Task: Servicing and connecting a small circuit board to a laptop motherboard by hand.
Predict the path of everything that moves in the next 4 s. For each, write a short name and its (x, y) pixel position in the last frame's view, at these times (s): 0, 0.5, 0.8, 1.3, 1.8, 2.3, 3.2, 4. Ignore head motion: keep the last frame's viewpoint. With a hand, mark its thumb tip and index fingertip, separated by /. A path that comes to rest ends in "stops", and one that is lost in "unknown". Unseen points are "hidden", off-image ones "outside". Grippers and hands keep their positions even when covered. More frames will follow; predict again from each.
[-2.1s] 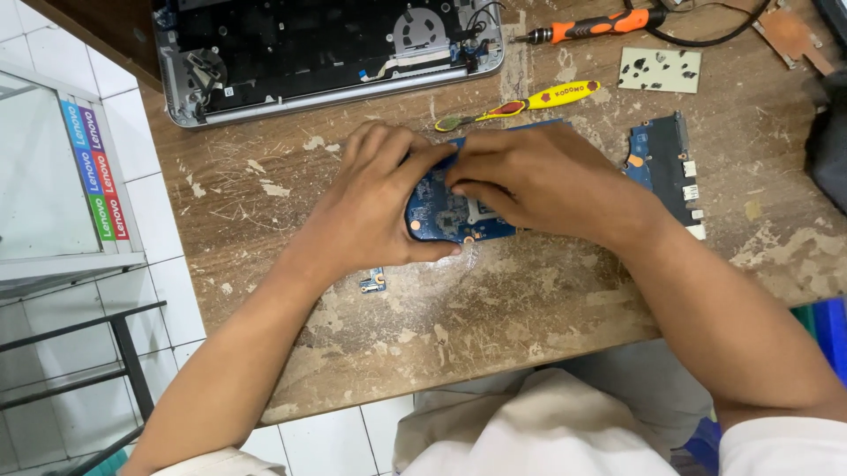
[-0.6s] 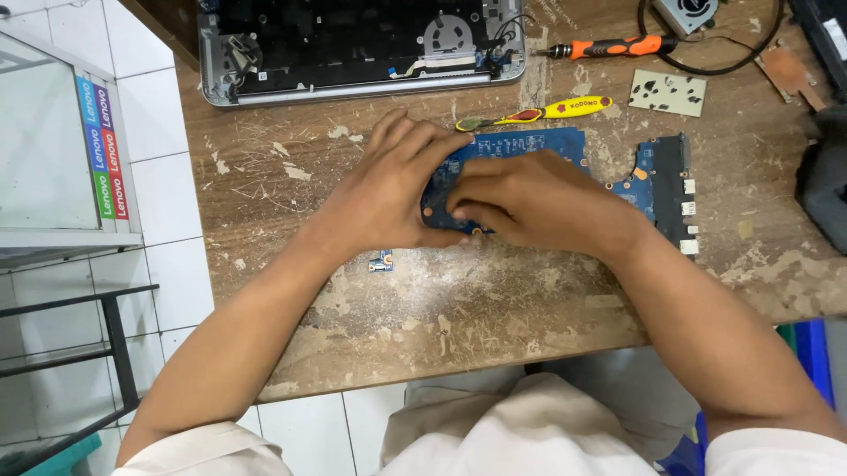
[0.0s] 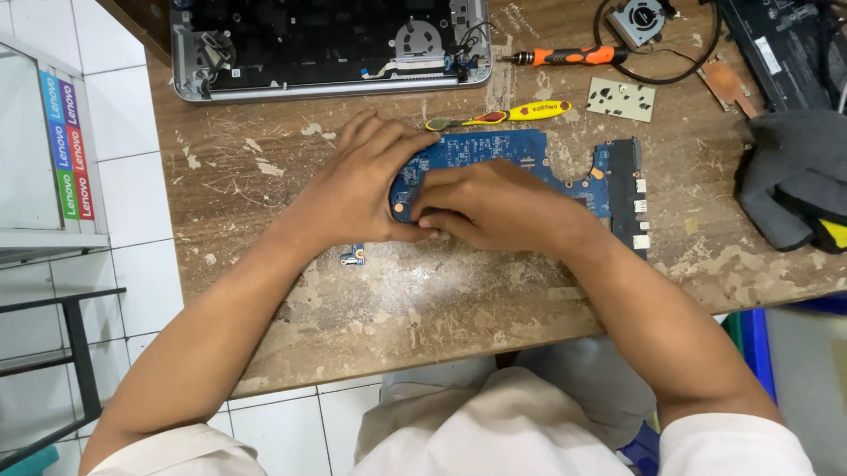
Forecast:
right hand: (429, 221)/(415, 220) (426, 212)/(413, 210) (421, 224)/(407, 221) (419, 209)/(407, 203) (418, 198)/(407, 195) (423, 205)/(415, 205) (442, 209)/(433, 211) (434, 220)/(428, 222)

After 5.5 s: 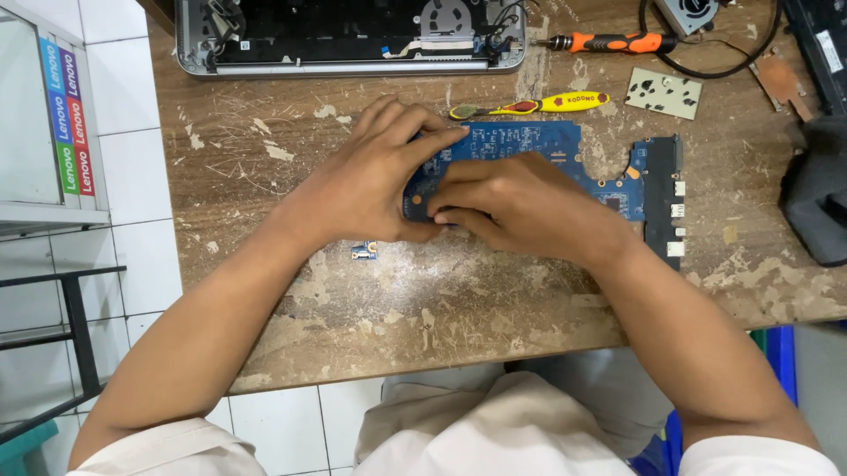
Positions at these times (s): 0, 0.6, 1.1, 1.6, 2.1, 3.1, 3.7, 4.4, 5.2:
right hand: (445, 213)/(432, 215) (454, 189)/(447, 190) (451, 191)/(440, 189) (447, 202)/(437, 198) (461, 197)/(454, 197) (450, 231)/(443, 232) (445, 213)/(434, 213) (434, 222)/(427, 221) (448, 217)/(432, 209)

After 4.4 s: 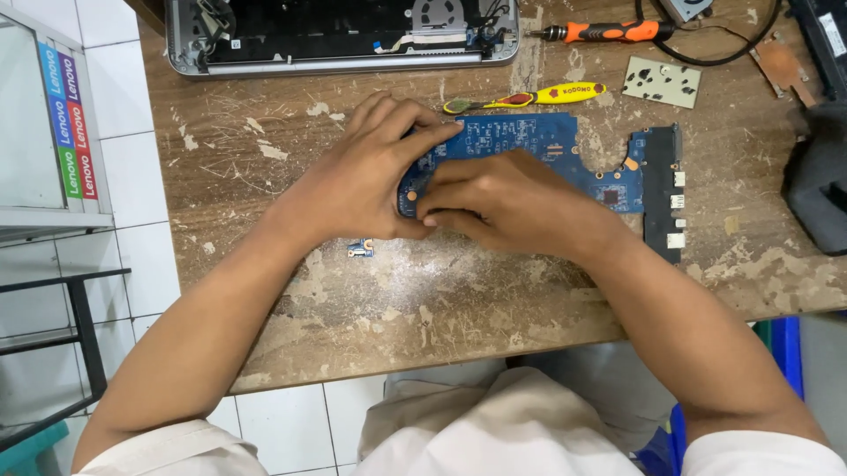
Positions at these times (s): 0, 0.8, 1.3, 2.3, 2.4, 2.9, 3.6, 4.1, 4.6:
right hand: (430, 218)/(423, 217) (444, 213)/(428, 205) (428, 213)/(412, 209) (443, 187)/(431, 185) (442, 203)/(435, 201) (440, 191)/(429, 191) (462, 184)/(461, 186) (449, 220)/(445, 223) (447, 220)/(440, 222)

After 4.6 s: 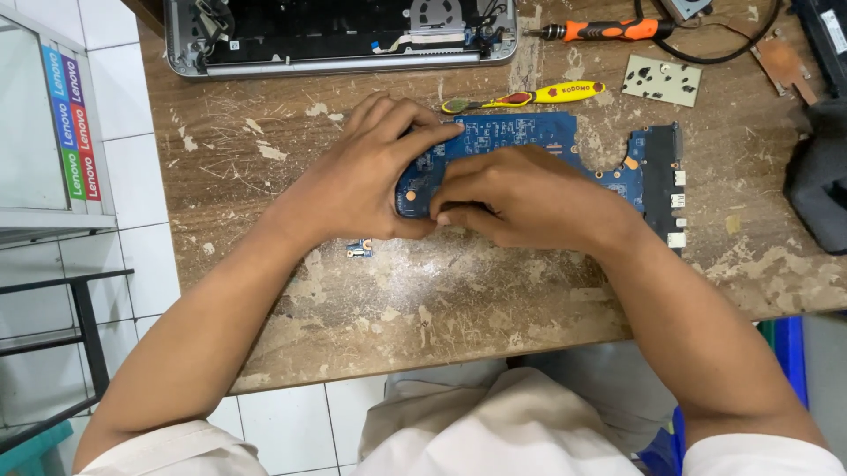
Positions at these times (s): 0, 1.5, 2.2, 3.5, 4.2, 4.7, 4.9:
right hand: (446, 220)/(439, 222) (430, 222)/(421, 220) (448, 208)/(441, 209) (433, 184)/(427, 187) (432, 192)/(423, 191) (451, 220)/(438, 222) (447, 183)/(442, 181)

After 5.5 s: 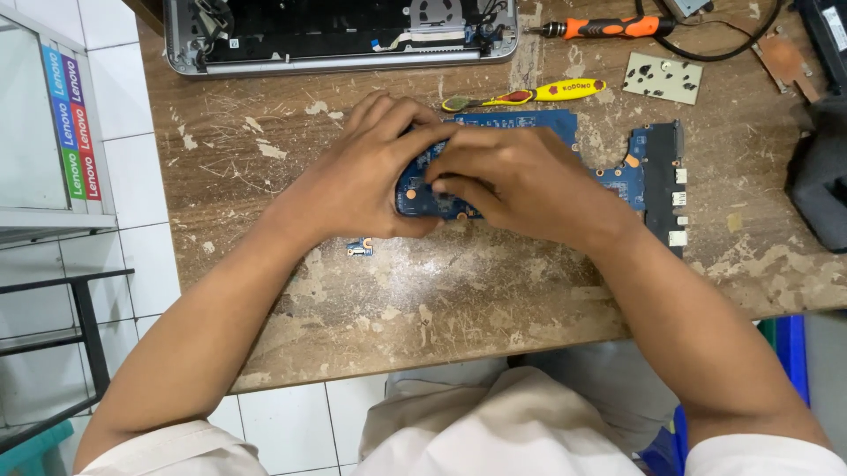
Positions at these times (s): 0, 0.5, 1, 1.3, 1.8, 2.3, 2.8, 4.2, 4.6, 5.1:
blue laptop motherboard: (520, 171) (519, 171) (520, 171) (520, 170) (520, 171) (522, 170) (522, 169) (521, 170) (516, 170) (493, 178)
left hand: (440, 232)/(456, 131) (437, 232)/(457, 130) (437, 234)/(459, 129) (439, 232)/(459, 131) (438, 234)/(458, 128) (436, 231)/(458, 128) (438, 232)/(458, 127) (436, 231)/(460, 123) (432, 230)/(455, 120) (417, 242)/(443, 123)
right hand: (440, 183)/(433, 183) (460, 165)/(452, 169) (453, 169)/(446, 171) (455, 168)/(449, 167) (465, 163)/(458, 160) (469, 149)/(465, 148) (467, 159)/(464, 160) (521, 167)/(505, 168) (486, 170)/(477, 174) (469, 194)/(461, 197)

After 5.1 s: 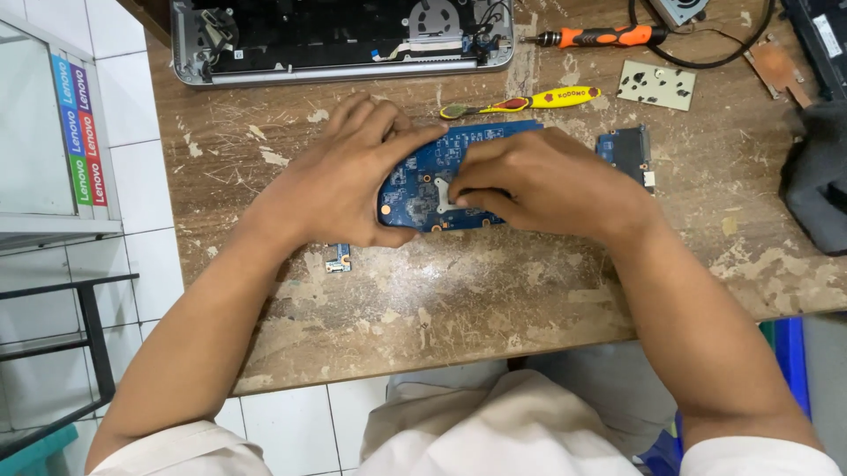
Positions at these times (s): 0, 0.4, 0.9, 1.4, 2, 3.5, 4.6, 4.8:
left hand: (416, 246)/(441, 129) (410, 248)/(439, 130) (434, 243)/(452, 128) (435, 239)/(453, 130) stops
right hand: (466, 199)/(458, 201) (488, 197)/(477, 200) (461, 208)/(452, 204) (443, 201)/(432, 200) (442, 202)/(435, 202) (432, 221)/(417, 219) (428, 202)/(414, 203) (437, 200)/(424, 199)

